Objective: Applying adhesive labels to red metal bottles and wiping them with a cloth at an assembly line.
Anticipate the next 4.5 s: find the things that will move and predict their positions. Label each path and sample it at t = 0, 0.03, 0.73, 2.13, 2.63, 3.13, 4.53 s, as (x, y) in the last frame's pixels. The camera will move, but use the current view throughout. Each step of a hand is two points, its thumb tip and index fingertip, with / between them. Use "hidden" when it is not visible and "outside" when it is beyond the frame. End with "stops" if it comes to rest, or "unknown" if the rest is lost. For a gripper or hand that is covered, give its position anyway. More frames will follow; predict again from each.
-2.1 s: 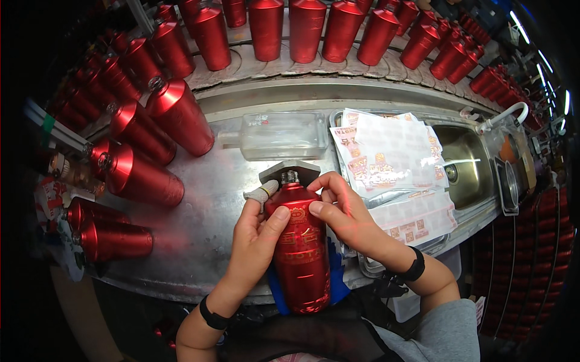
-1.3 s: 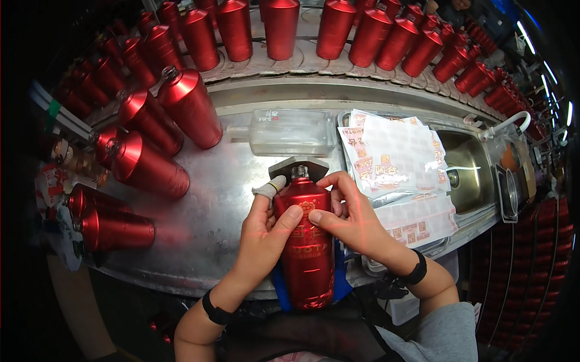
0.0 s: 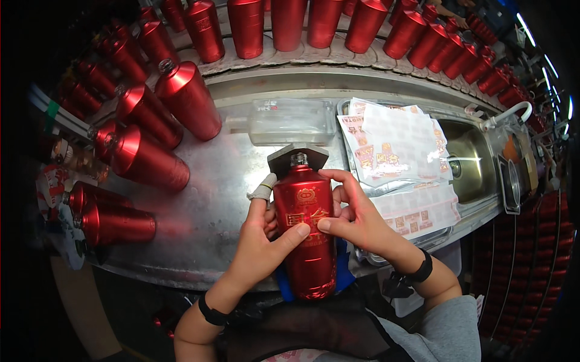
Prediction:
left hand: (306, 224)/(274, 178) (307, 223)/(274, 177) (308, 211)/(278, 173) (310, 243)/(285, 196) (298, 234)/(280, 194) (293, 238)/(279, 202) (297, 235)/(285, 198)
right hand: (318, 222)/(322, 175) (320, 222)/(321, 175) (332, 208)/(322, 174) (319, 235)/(331, 178) (333, 227)/(332, 181) (336, 223)/(326, 196) (331, 231)/(328, 194)

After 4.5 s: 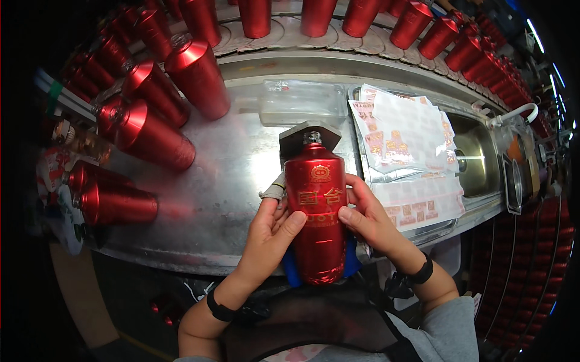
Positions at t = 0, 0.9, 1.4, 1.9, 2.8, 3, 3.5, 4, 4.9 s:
small blue-gray wiping pad: hidden hidden hidden hidden (350, 139) (337, 194) (342, 201) (370, 200) (363, 220)
left hand: (302, 212)/(291, 176) (301, 201)/(288, 168) (304, 192)/(293, 164) (315, 195)/(291, 162) (321, 229)/(295, 181) (320, 228)/(297, 183) (315, 227)/(292, 181) (311, 219)/(290, 177) (297, 218)/(282, 179)
right hand: (337, 211)/(334, 175) (336, 197)/(335, 169) (333, 189)/(329, 167) (331, 191)/(329, 168) (340, 148)/(346, 125) (328, 185)/(334, 156) (344, 202)/(347, 194) (362, 190)/(373, 185) (351, 221)/(359, 214)

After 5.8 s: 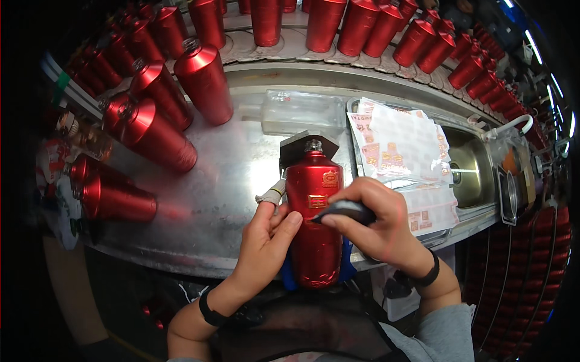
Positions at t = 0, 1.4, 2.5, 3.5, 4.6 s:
small blue-gray wiping pad: (343, 213) (368, 214) (358, 248) (352, 227) (410, 181)
left hand: (297, 213)/(293, 188) (285, 209)/(279, 180) (310, 242)/(299, 207) (307, 254)/(303, 224) (309, 238)/(281, 188)
right hand: (326, 226)/(334, 207) (353, 186)/(353, 185) (338, 210)/(345, 197) (351, 230)/(359, 207) (407, 157)/(406, 159)

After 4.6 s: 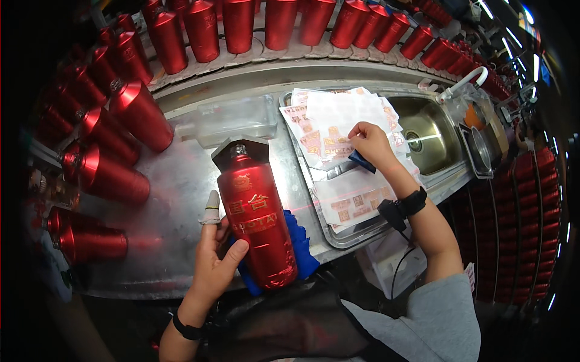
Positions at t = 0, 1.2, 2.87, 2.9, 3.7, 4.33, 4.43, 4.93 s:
small blue-gray wiping pad: (362, 161) (357, 197) hidden hidden hidden hidden hidden hidden
small square gold label: hidden (343, 197) (269, 252) stops
left hand: (245, 241)/(216, 196) (246, 240)/(228, 203) (256, 255)/(235, 217) (254, 254)/(233, 217) (267, 262)/(229, 215) stops
right hand: (353, 137)/(354, 140) (338, 188)/(338, 178) (286, 268)/(292, 263) (287, 268)/(292, 263) (269, 247)/(293, 231) (269, 248)/(295, 231) (270, 249)/(294, 231) (275, 250)/(295, 236)

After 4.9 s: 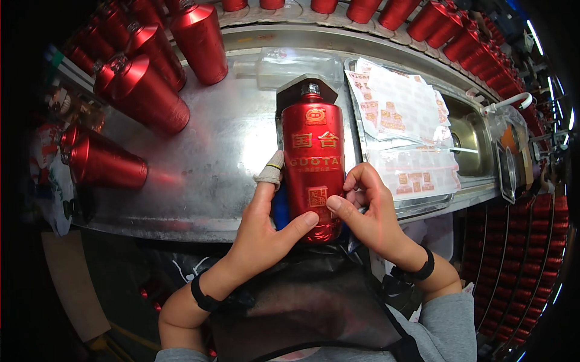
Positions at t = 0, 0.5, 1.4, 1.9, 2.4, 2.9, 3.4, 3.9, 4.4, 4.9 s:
left hand: (314, 217)/(282, 156) (328, 213)/(286, 153) (309, 211)/(281, 156) (314, 216)/(281, 153) (315, 206)/(284, 152) (313, 212)/(282, 155) (315, 216)/(282, 154) (315, 206)/(284, 152) (318, 216)/(284, 153) (318, 216)/(283, 154)
right hand: (326, 202)/(347, 192) (318, 195)/(350, 182) (321, 222)/(350, 190) (322, 210)/(352, 183) (319, 195)/(348, 177) (324, 208)/(348, 180) (321, 216)/(349, 181) (316, 199)/(348, 179) stops

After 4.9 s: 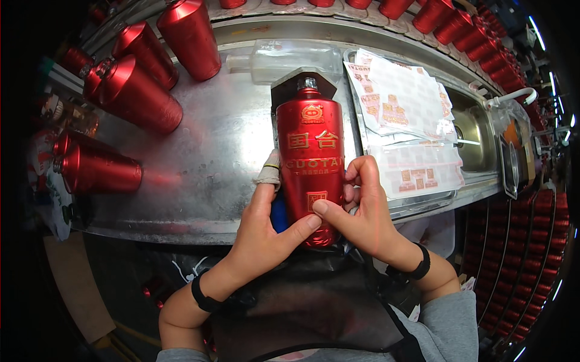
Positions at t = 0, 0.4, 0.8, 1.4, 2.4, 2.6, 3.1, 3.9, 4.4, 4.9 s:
small blue-gray wiping pad: hidden hidden hidden hidden hidden hidden (373, 180) (329, 209) (310, 257) (329, 248)
small square gold label: (316, 202) (316, 202) (315, 202) (319, 203) (316, 199) (299, 199) (299, 198) (314, 201) stops
left hand: (318, 218)/(279, 152) (315, 217)/(280, 153) (309, 205)/(282, 150) (316, 194)/(287, 138) (302, 221)/(281, 163) (291, 217)/(275, 168) (298, 224)/(275, 166) (306, 224)/(280, 164) (284, 209)/(277, 164) (287, 211)/(277, 166)
right hand: (317, 203)/(349, 179) (317, 200)/(349, 178) (317, 209)/(349, 179) (323, 195)/(350, 178) (329, 213)/(345, 185) (318, 219)/(336, 190) (375, 169)/(377, 150) (334, 217)/(333, 207) (321, 270)/(309, 266) (326, 248)/(332, 235)

